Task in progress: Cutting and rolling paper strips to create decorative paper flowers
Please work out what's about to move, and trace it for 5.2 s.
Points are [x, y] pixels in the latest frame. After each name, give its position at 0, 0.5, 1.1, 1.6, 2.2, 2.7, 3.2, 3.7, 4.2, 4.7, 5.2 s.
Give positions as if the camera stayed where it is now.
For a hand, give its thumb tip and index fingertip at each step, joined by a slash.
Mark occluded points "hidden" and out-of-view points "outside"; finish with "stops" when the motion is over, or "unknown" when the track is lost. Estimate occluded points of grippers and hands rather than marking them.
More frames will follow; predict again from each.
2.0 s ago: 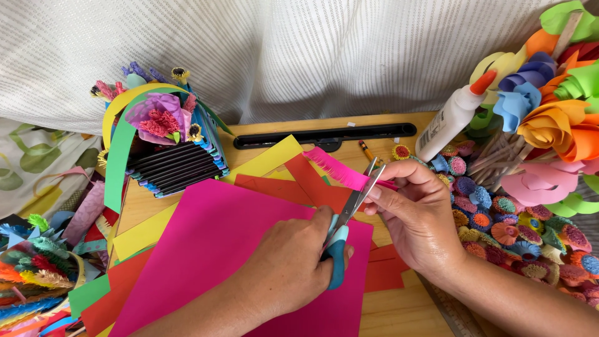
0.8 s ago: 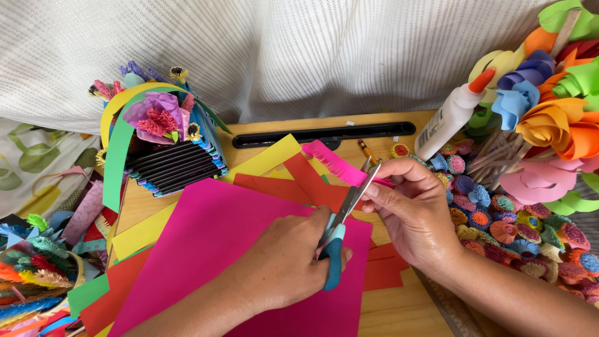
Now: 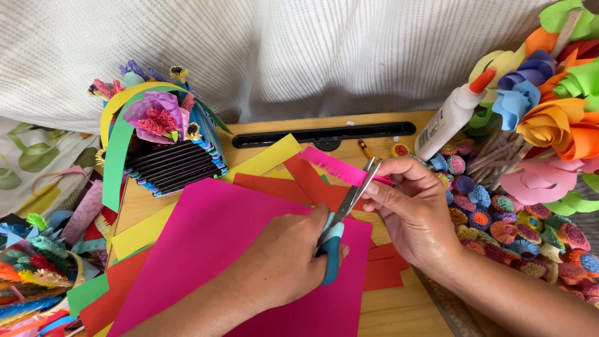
fringed pink paper strip: [337, 168] [336, 162] [336, 160] [336, 159] [336, 159] [335, 157] [335, 156] [335, 155] stops

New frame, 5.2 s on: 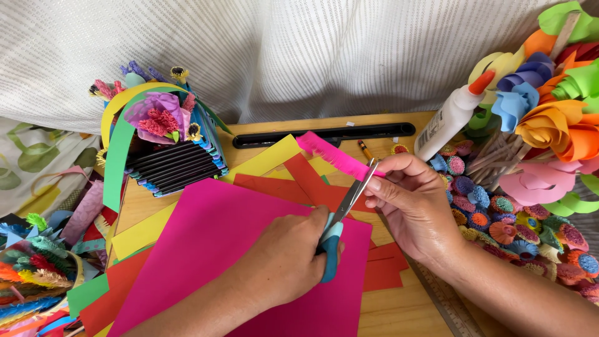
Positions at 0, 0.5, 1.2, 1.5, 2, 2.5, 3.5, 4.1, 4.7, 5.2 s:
left hand: [336, 242]/[321, 244] [335, 241]/[323, 238] [347, 258]/[325, 253] [335, 240]/[321, 238] [325, 244]/[320, 239] [335, 242]/[321, 241] [333, 242]/[320, 242] [337, 247]/[321, 245] [339, 251]/[317, 245] [335, 248]/[321, 244]

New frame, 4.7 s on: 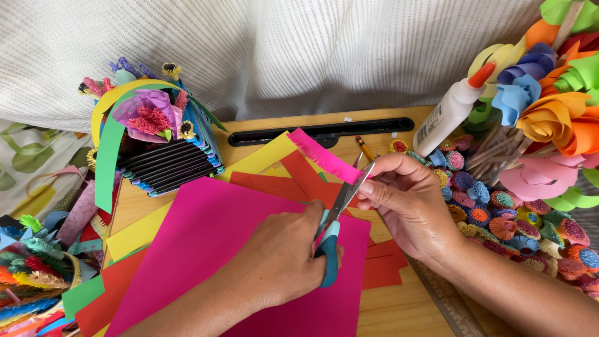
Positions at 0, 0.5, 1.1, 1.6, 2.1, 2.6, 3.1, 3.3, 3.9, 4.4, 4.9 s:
teal-handled scissors: [331, 221] [331, 221] [331, 220] [330, 219] [331, 221] [331, 221] [333, 221] [333, 220] [330, 219] [321, 236] [339, 235]
fringed pink paper strip: [321, 155] [321, 155] [321, 154] [322, 152] [322, 153] [322, 153] [321, 154] [322, 151] [323, 151] [338, 170] [379, 160]
left hand: [337, 249]/[315, 243] [333, 246]/[319, 243] [332, 242]/[317, 241] [327, 243]/[316, 239] [333, 248]/[316, 245] [337, 249]/[317, 245] [342, 254]/[320, 250] [335, 243]/[320, 245] [335, 249]/[316, 251] [301, 261]/[292, 258] [311, 274]/[301, 245]
right hand: [365, 186]/[371, 176] [365, 186]/[371, 175] [365, 185]/[371, 174] [367, 185]/[373, 172] [368, 184]/[374, 171] [368, 184]/[375, 171] [368, 183]/[372, 171] [369, 181]/[373, 170] [369, 180]/[374, 169] [401, 215]/[386, 191] [423, 223]/[402, 188]

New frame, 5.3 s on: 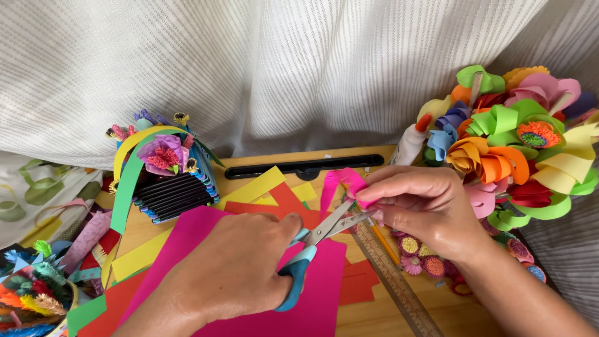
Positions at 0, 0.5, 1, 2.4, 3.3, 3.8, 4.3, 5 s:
fringed pink paper strip: [344, 176] [337, 180] [331, 182] stops
left hand: [282, 275]/[283, 251] [292, 268]/[289, 252] [294, 267]/[288, 255] [289, 267]/[283, 251] [287, 261]/[281, 260] [288, 266]/[284, 255] [290, 264]/[278, 261] [285, 259]/[275, 263]
right hand: [372, 215]/[361, 199] [364, 217]/[351, 205] [364, 222]/[345, 207] [365, 220]/[348, 201] [358, 221]/[344, 206] [362, 223]/[345, 206] [364, 224]/[347, 205] [357, 221]/[344, 204]

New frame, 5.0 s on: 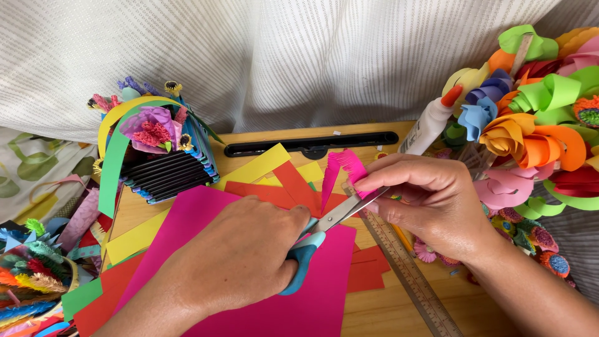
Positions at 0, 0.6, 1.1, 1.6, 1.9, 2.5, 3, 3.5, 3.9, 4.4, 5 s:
teal-handled scissors: [315, 229] [319, 229] [317, 229] [316, 228] [316, 228] [314, 228] [292, 236] [304, 246] [305, 244] [291, 257] [291, 257]
fringed pink paper strip: [345, 158] [347, 157] [344, 158] [344, 158] [345, 158] [349, 155] [358, 142] [355, 144] [354, 137] [327, 162] [374, 186]
left hand: [291, 247]/[280, 252] [292, 260]/[292, 239] [298, 254]/[286, 251] [298, 245]/[284, 250] [295, 243]/[283, 249] [295, 259]/[287, 245] [254, 257]/[270, 223] [291, 241]/[289, 239] [276, 230]/[288, 242] [333, 191]/[331, 179] [325, 216]/[340, 212]
right hand: [373, 208]/[359, 189] [382, 213]/[363, 187] [377, 212]/[359, 189] [367, 209]/[357, 190] [367, 209]/[358, 188] [376, 211]/[364, 184] [395, 178]/[376, 166] [379, 183]/[368, 156] [394, 171]/[372, 143] [411, 221]/[348, 168] [371, 217]/[335, 172]

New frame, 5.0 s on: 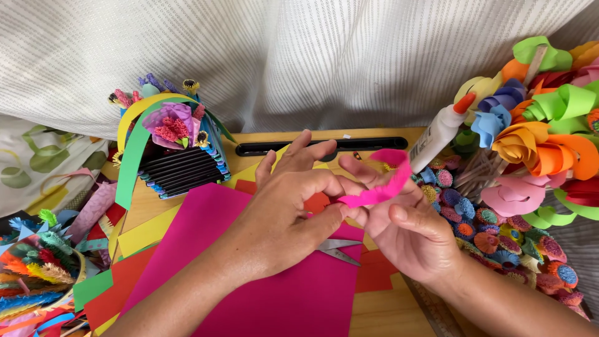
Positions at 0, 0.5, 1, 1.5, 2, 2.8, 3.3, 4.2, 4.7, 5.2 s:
fringed pink paper strip: [393, 183] [406, 190] [404, 191] [411, 191] [377, 183] [361, 182] [372, 178] [330, 186] [342, 184] [318, 236]
left hand: [343, 212]/[357, 208] [349, 210]/[343, 209] [343, 201]/[343, 201] [339, 195]/[339, 194] [334, 195]/[338, 185] [317, 194]/[318, 184] [314, 199]/[319, 195] [335, 199]/[333, 199] [320, 209]/[325, 202] [340, 183]/[337, 191]
right hand: [391, 212]/[354, 169] [374, 204]/[380, 193] [382, 200]/[385, 182] [380, 197]/[383, 182] [355, 191]/[353, 181] [359, 182]/[355, 176] [368, 179]/[362, 174] [360, 187]/[356, 177] [377, 169]/[373, 165] [349, 192]/[350, 185]

